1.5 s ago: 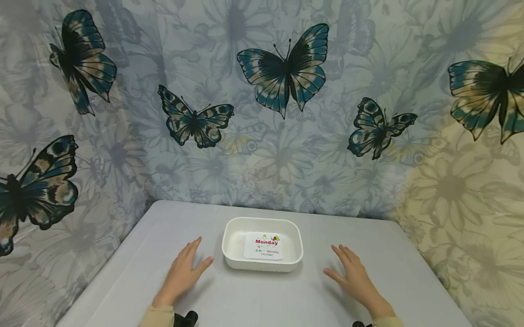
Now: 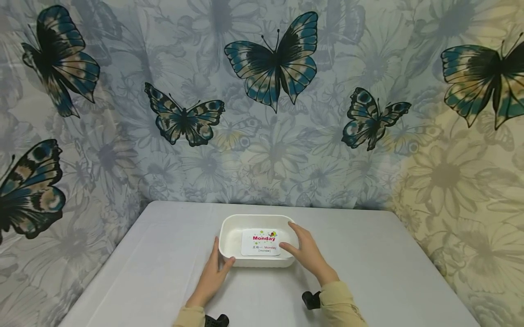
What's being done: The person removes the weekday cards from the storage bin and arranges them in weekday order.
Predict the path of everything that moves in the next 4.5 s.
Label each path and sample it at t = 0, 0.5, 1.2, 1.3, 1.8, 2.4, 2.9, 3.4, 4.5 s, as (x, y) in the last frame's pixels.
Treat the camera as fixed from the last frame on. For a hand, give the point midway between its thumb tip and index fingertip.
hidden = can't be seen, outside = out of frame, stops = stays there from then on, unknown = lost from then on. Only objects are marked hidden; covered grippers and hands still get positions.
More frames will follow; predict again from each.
right hand: (292, 234) (281, 233) (277, 232) (277, 232) (277, 234) (278, 238) (278, 240) (279, 240) (283, 225)

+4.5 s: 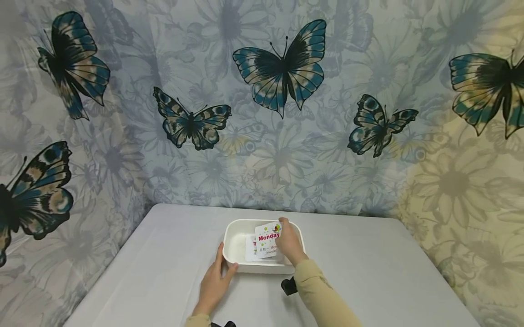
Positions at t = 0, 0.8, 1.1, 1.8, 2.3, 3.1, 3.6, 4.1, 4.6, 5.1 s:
white Monday flashcard: (269, 240) (322, 231) (324, 241) (320, 250) stops
right hand: (287, 231) (344, 224) (344, 234) (340, 246) (340, 247) (336, 236) (311, 221) (284, 224) (280, 234) (281, 242)

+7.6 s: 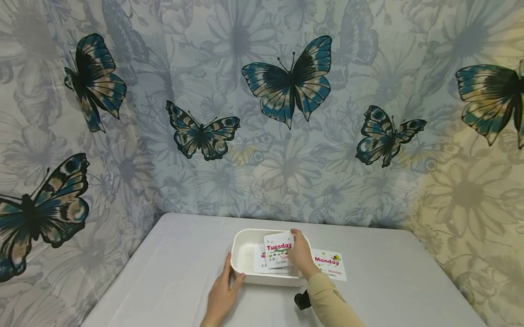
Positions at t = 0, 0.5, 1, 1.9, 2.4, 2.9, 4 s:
white Tuesday flashcard: (279, 250) (290, 244) (329, 241) (363, 266) (359, 267) hidden (358, 266)
right hand: (298, 241) (311, 236) (353, 237) (387, 261) (382, 263) unknown

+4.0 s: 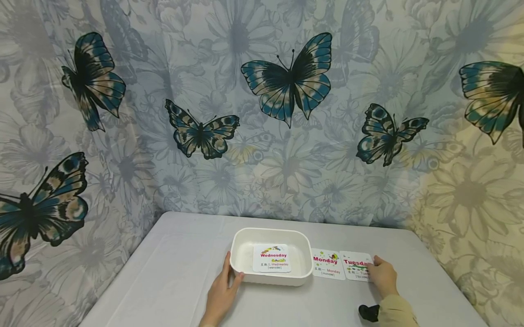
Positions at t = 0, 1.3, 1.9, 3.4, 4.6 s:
right hand: (382, 263) (337, 230) (303, 232) (290, 251) (288, 258)

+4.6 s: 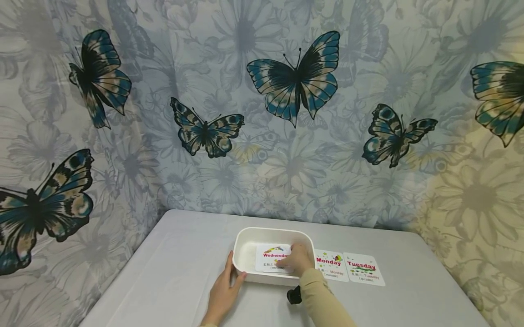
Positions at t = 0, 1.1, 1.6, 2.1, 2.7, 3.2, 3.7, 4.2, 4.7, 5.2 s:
white Wednesday flashcard: (274, 258) (278, 253) (280, 249) (294, 245) (341, 249) (377, 267) (400, 273) stops
right hand: (291, 258) (296, 250) (297, 242) (314, 238) (364, 247) (403, 265) (428, 274) (428, 271) (427, 268) unknown

